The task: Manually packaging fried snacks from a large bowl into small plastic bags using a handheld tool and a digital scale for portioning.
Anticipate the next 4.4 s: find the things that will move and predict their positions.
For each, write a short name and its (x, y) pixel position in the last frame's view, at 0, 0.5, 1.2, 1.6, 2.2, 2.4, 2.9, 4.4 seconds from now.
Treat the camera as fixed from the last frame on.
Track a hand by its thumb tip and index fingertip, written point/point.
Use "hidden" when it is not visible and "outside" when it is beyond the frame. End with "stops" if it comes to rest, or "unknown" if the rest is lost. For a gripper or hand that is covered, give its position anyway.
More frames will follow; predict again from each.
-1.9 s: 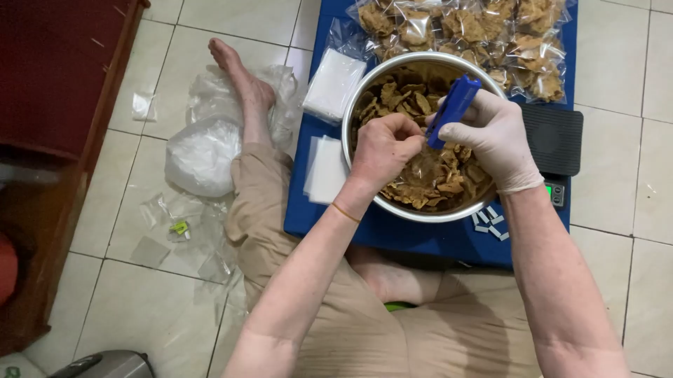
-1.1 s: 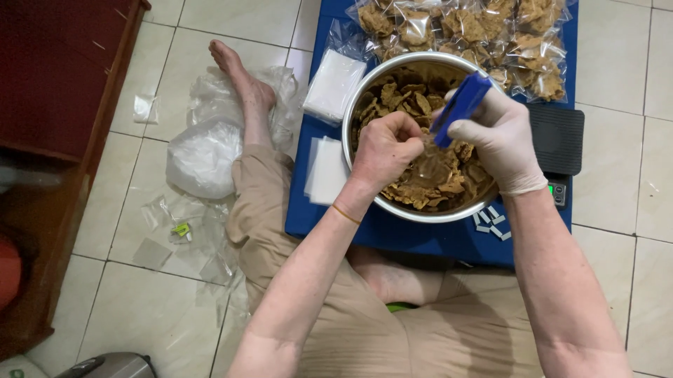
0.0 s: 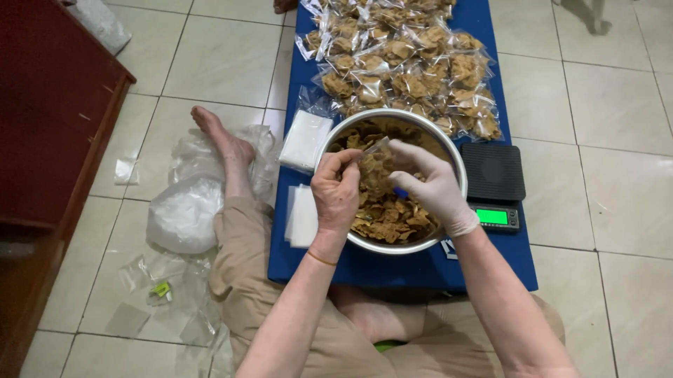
small clear bag of snacks: (375, 170) (376, 174) (393, 141) (457, 97) (440, 98) (436, 98) (469, 108) (469, 108)
left hand: (356, 165)/(362, 152) (367, 161)/(365, 158) (354, 153)/(336, 136) (361, 154)/(341, 135) (368, 157)/(348, 135) (368, 159)/(348, 136) (356, 160)/(348, 143) (294, 216)/(291, 212)
right hand: (387, 177)/(387, 141) (393, 176)/(392, 156) (412, 160)/(409, 142) (464, 116)/(469, 90) (449, 108)/(444, 88) (442, 108)/(437, 92) (373, 262)/(370, 219) (376, 260)/(372, 241)

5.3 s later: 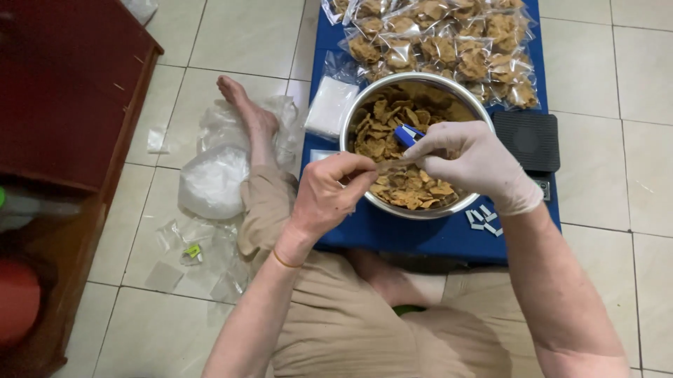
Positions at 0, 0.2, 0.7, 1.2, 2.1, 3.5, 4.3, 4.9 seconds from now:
small clear plastic bag: (391, 165) (399, 161) (398, 127) (411, 145) (387, 124) (400, 146) stops
fried snack chip: hidden hidden hidden hidden hidden (412, 127) (412, 128) (404, 141)
left hand: (374, 171)/(378, 171) (381, 165)/(382, 169) (394, 143)/(394, 155) (397, 141)/(396, 159) (381, 114)/(378, 126) (404, 138)/(400, 115) (403, 128)/(397, 114) (397, 120)/(392, 114)
right hand: (429, 165)/(412, 160) (436, 164)/(415, 163) (400, 157)/(401, 142) (435, 134)/(429, 122) (413, 155)/(402, 146) (415, 135)/(410, 115) (417, 134)/(419, 119) (407, 139)/(411, 126)

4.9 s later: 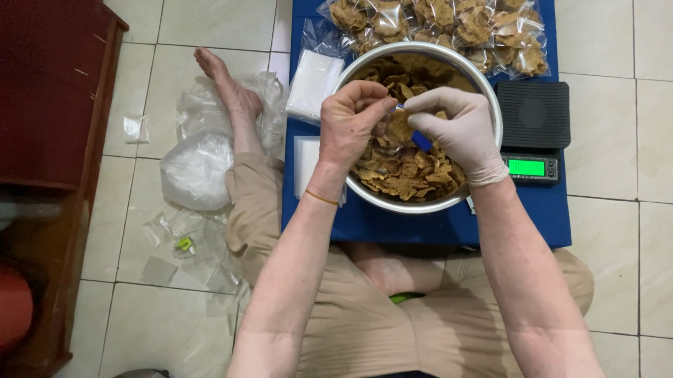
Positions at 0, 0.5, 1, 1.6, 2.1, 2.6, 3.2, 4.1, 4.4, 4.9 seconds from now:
small clear plastic bag: (391, 130) (381, 147) (396, 150) (391, 146) (397, 143) (377, 95) (383, 100) (401, 121) (401, 126) (401, 132)
fried snack chip: (400, 123) (399, 123) (413, 112) (404, 111) (392, 102) (378, 93) (380, 100) hidden hidden hidden
fried snack chip: hidden hidden hidden hidden hidden hidden (428, 138) (433, 82) (419, 111) (406, 116)
left hand: (391, 99)/(385, 92) (387, 103)/(378, 80) (417, 141)/(405, 139) (407, 113)/(402, 111) (408, 139)/(411, 130) (373, 104)/(370, 85) (391, 109)/(387, 92) (411, 142)/(411, 124) (412, 147)/(415, 125) (416, 143)/(412, 130)
right hand: (402, 120)/(407, 105) (410, 122)/(406, 105) (423, 108)/(425, 93) (409, 127)/(407, 99) (421, 112)/(417, 106) (396, 167)/(384, 160) (433, 142)/(420, 133) (464, 93)/(442, 73) (441, 115)/(425, 103) (422, 115)/(417, 95)

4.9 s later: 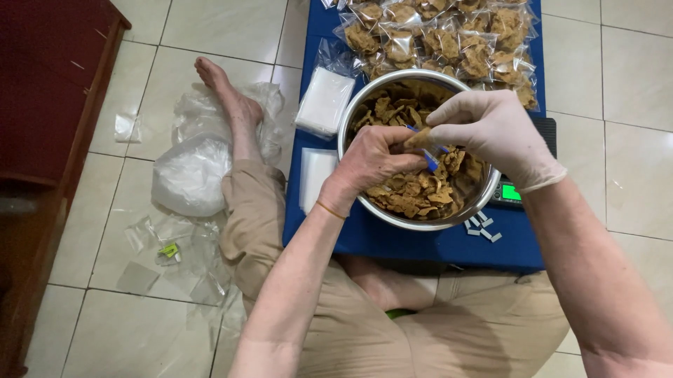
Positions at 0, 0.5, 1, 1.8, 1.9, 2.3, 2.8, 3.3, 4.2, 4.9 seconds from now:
small clear plastic bag: (413, 153) (410, 151) (406, 164) (408, 150) (403, 142) (378, 127) (405, 132) (410, 138) (412, 142) (407, 143)
fried snack chip: (419, 139) (424, 128) (410, 140) (408, 146) (401, 141) (371, 128) hidden hidden hidden hidden
fried snack chip: hidden hidden hidden hidden hidden hidden (447, 121) (440, 114) (424, 125) (407, 142)
left hand: (427, 165)/(424, 153) (416, 168)/(411, 167) (424, 166)/(416, 166) (431, 162)/(416, 157) (424, 152)/(422, 145) (397, 135)/(384, 102) (412, 155)/(413, 112) (415, 161)/(420, 117) (417, 168)/(426, 127) (421, 158)/(422, 128)
right hand: (434, 139)/(430, 120) (433, 133)/(434, 109) (422, 143)/(425, 122) (429, 146)/(421, 132) (441, 114)/(441, 109) (391, 206)/(378, 191) (458, 123)/(453, 116) (457, 110)/(453, 99) (436, 123)/(440, 125) (424, 149)/(416, 137)

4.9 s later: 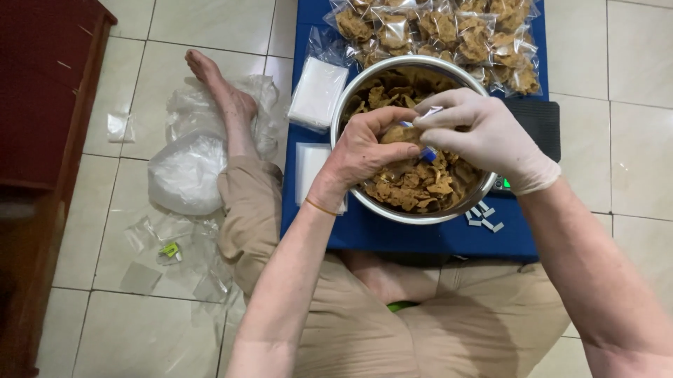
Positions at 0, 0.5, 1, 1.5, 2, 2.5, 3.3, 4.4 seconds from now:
small clear plastic bag: (406, 135) (401, 114) (397, 108) (400, 112) (413, 123) (416, 136) (407, 139) (405, 145)
fried snack chip: (406, 134) (404, 112) (397, 110) (403, 113) hidden hidden hidden hidden
fried snack chip: hidden hidden hidden hidden (453, 139) (435, 108) (422, 130) hidden
left hand: (421, 151)/(421, 119) (405, 131)/(399, 106) (402, 132)/(393, 107) (405, 135)/(398, 110) (414, 147)/(416, 119) (414, 156)/(421, 128) (415, 161)/(423, 140) (418, 162)/(424, 151)
right hand: (424, 141)/(415, 129) (439, 135)/(427, 121) (394, 169)/(386, 169) (415, 205)/(411, 197) (466, 140)/(461, 115) (450, 109)/(439, 82) (443, 122)/(428, 112) (429, 142)/(426, 123)

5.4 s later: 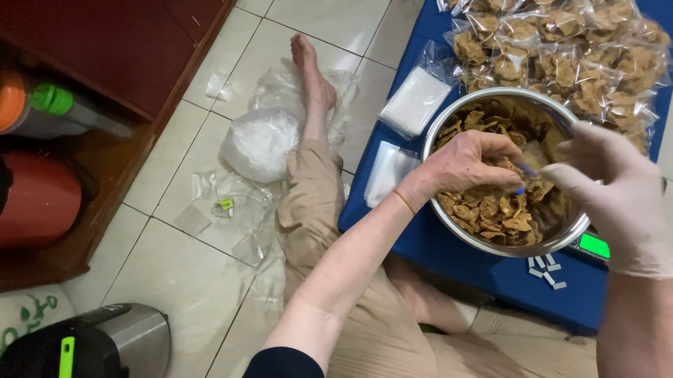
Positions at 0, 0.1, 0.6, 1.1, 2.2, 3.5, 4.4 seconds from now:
small clear plastic bag: (512, 168) (513, 166) (533, 162) outside (651, 187) (651, 187) (564, 185)
left hand: (516, 184)/(525, 165) (513, 184)/(524, 162) (521, 169)/(530, 136) (509, 148)/(518, 118) (511, 144)/(513, 123) (504, 150)/(516, 125) (505, 198)/(534, 151)
right hand: (551, 171)/(579, 125) (533, 180)/(554, 141) (560, 175)/(560, 160) outside (508, 210)/(520, 188) outside (592, 189)/(601, 179)

